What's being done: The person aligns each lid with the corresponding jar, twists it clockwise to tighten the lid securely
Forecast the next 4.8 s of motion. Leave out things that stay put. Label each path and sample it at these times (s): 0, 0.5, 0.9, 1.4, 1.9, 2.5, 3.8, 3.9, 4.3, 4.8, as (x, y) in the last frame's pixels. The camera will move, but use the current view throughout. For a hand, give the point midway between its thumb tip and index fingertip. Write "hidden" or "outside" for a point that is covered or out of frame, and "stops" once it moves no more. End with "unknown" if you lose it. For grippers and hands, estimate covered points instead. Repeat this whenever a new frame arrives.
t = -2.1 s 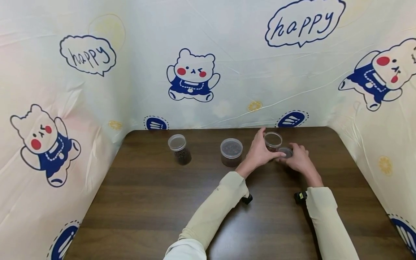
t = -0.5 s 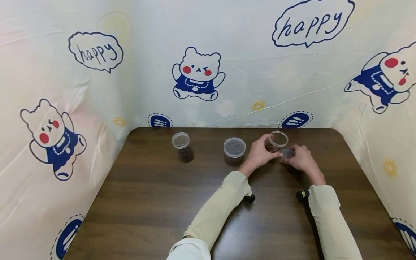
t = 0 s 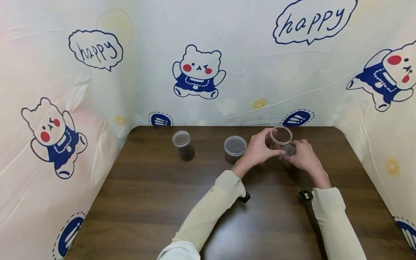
clear plastic jar with brown contents: (279, 140) (264, 148) (244, 163) (232, 175) (229, 179) stops
round translucent plastic lid: (289, 149) (280, 154) (266, 166) (255, 182) (252, 185) (252, 186) (254, 182) (253, 182) (251, 178) (241, 171)
left hand: (275, 142) (261, 150) (244, 166) (231, 177) (229, 181) stops
right hand: (280, 152) (271, 155) (257, 166) (246, 183) (243, 187) (244, 186) (246, 182) (246, 182) (242, 177) (233, 174)

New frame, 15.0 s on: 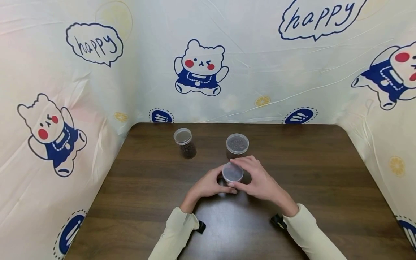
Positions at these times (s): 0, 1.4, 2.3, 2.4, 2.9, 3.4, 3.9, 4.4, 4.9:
clear plastic jar with brown contents: (231, 178) (230, 178) (231, 179) (232, 178) (238, 173) (254, 164) (269, 156) (275, 149) (279, 146)
round translucent plastic lid: (233, 172) (233, 172) (233, 173) (234, 173) (241, 166) (258, 158) (273, 150) (279, 143) (282, 140)
left hand: (231, 179) (231, 180) (228, 181) (229, 181) (235, 175) (251, 167) (264, 159) (270, 152) (274, 148)
right hand: (224, 174) (224, 174) (225, 177) (225, 177) (233, 171) (251, 163) (265, 154) (271, 147) (276, 143)

